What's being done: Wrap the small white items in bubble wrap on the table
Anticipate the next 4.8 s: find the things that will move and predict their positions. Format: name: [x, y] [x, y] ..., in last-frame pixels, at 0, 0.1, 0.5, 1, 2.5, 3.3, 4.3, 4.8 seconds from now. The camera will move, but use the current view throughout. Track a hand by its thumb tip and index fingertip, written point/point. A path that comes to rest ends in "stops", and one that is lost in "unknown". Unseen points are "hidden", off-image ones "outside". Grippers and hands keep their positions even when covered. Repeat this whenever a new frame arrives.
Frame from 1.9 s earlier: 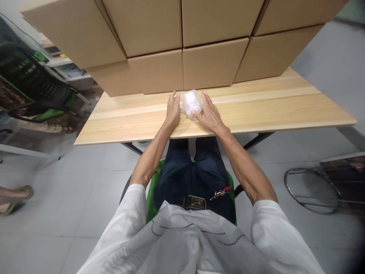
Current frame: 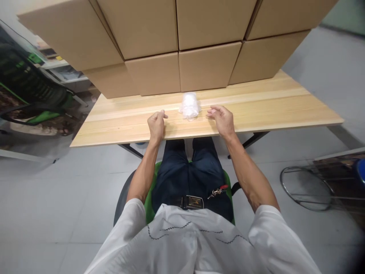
clear bubble wrap sheet: [190, 106] [190, 106] [190, 106] [188, 108] [192, 115] [189, 100] [184, 112] [184, 116]
left hand: [163, 105]/[165, 119] [167, 111]/[168, 124] [178, 123]/[177, 130] [176, 123]/[176, 131] [182, 112]/[182, 98] [193, 94]/[187, 102] unknown
right hand: [209, 108]/[207, 107] [207, 108]/[205, 105] [190, 103]/[194, 93] [183, 117]/[183, 105] [208, 108]/[204, 105] [193, 119]/[189, 115] [192, 109]/[188, 113] [188, 119]/[181, 113]

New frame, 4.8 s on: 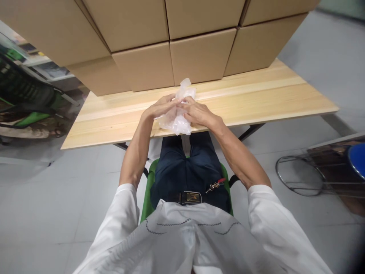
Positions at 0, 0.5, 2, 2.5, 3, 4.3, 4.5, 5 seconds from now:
clear bubble wrap sheet: [179, 112] [178, 110] [193, 107] [197, 108] [203, 106] [206, 111] [209, 109] [205, 105]
small white item: hidden [188, 95] [217, 92] [221, 90] [222, 91] [211, 96] [190, 119] [184, 116]
left hand: [186, 96]/[179, 98] [168, 105]/[170, 96] [177, 112]/[176, 110] [177, 113]/[175, 111] [179, 115]/[174, 110] [169, 138]/[176, 122] [173, 136]/[177, 122] [171, 129]/[178, 122]
right hand: [183, 114]/[176, 108] [182, 114]/[181, 115] [201, 106]/[201, 100] [222, 100]/[218, 92] [252, 93]/[247, 91] [207, 101]/[203, 89] [189, 122]/[182, 111] [185, 121]/[176, 112]

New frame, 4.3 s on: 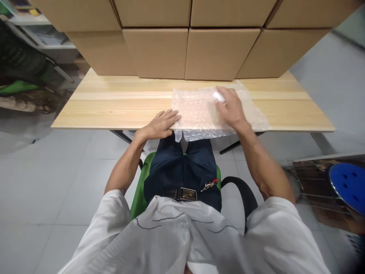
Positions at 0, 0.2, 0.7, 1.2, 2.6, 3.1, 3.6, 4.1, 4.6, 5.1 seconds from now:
clear bubble wrap sheet: [212, 111] [216, 110] [212, 105] [210, 126] [208, 102] [205, 104] [206, 103] [206, 101] [207, 100] [212, 102]
small white item: [220, 97] [195, 116] [189, 112] [192, 115] [183, 109] [185, 113] [180, 114] [180, 117] [186, 117] [190, 119]
left hand: [170, 132]/[180, 117] [175, 131]/[181, 117] [175, 124]/[182, 118] [167, 91]/[167, 93] [171, 109]/[174, 99] [171, 119]/[176, 119] [169, 117]/[173, 113] [172, 119]/[180, 113] [179, 117]/[181, 120] [189, 117]/[187, 117]
right hand: [215, 101]/[213, 87] [195, 119]/[189, 107] [189, 117]/[182, 107] [193, 117]/[189, 116] [179, 111]/[178, 105] [184, 120]/[182, 111] [181, 119]/[179, 113] [175, 130]/[173, 119] [190, 116]/[186, 117] [193, 123]/[187, 113]

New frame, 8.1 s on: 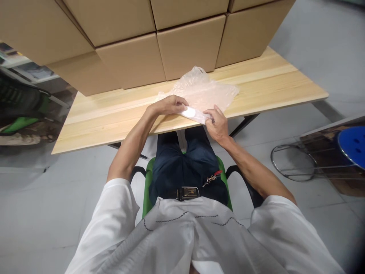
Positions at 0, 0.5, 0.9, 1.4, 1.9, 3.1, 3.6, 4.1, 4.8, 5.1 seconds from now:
clear bubble wrap sheet: [199, 95] [198, 94] [188, 98] stops
small white item: [189, 112] [186, 114] [186, 115] [188, 112] [188, 110] [192, 110] [191, 105] [187, 103] [193, 105] [195, 104]
left hand: [184, 111]/[187, 111] [187, 110]/[184, 114] [185, 120]/[179, 121] [178, 116]/[180, 115] [172, 111]/[171, 112] [190, 114]/[191, 113] [188, 104]/[187, 105] [173, 101]/[170, 102] [187, 110]/[190, 103] [189, 110]/[191, 106]
right hand: [206, 119]/[200, 114] [189, 119]/[184, 111] [190, 119]/[184, 117] [192, 114]/[187, 111] [194, 104]/[194, 108] [197, 113]/[191, 105] [196, 103]/[194, 105] [190, 98]/[192, 102] [191, 98]/[193, 102] [199, 95]/[200, 98]

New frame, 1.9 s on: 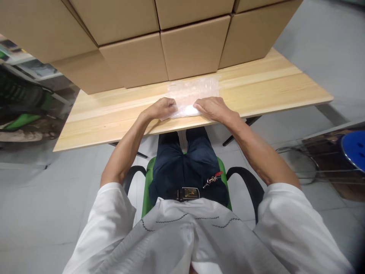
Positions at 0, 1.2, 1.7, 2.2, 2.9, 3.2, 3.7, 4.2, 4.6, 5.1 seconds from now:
small white item: [190, 110] [194, 111] [194, 105] [189, 103] [195, 105] [197, 104] [192, 106] [192, 104] hidden hidden
left hand: [175, 110]/[173, 112] [192, 114]/[193, 114] [190, 104]/[189, 106] [175, 101]/[172, 102] [189, 111]/[193, 103] [191, 110]/[193, 106] [189, 110]/[192, 106] [188, 109]/[190, 103] [192, 108]/[195, 99] [196, 94]/[195, 99]
right hand: [196, 105]/[196, 109] [199, 113]/[193, 105] [198, 104]/[196, 105] [192, 98]/[194, 102] [193, 98]/[195, 102] [202, 95]/[203, 99] [195, 108]/[191, 106] [195, 108]/[193, 103] [193, 100]/[195, 105] [194, 105]/[190, 94]

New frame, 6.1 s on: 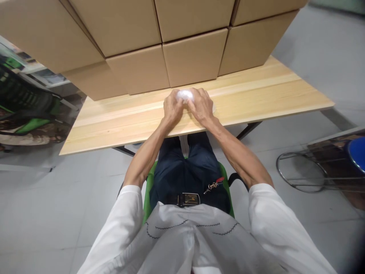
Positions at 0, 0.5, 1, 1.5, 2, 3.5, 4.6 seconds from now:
clear bubble wrap sheet: [185, 97] [183, 102] [181, 108] [178, 105] [173, 107] [172, 110] [168, 109]
left hand: [184, 95]/[184, 96] [179, 100]/[177, 101] [177, 92]/[177, 94] [179, 94]/[172, 97] unknown
right hand: [186, 100]/[187, 90] [175, 95]/[175, 82] [174, 107]/[173, 88] [177, 99]/[180, 94] [170, 99]/[171, 100] [175, 108]/[176, 114] [216, 92]/[214, 102]

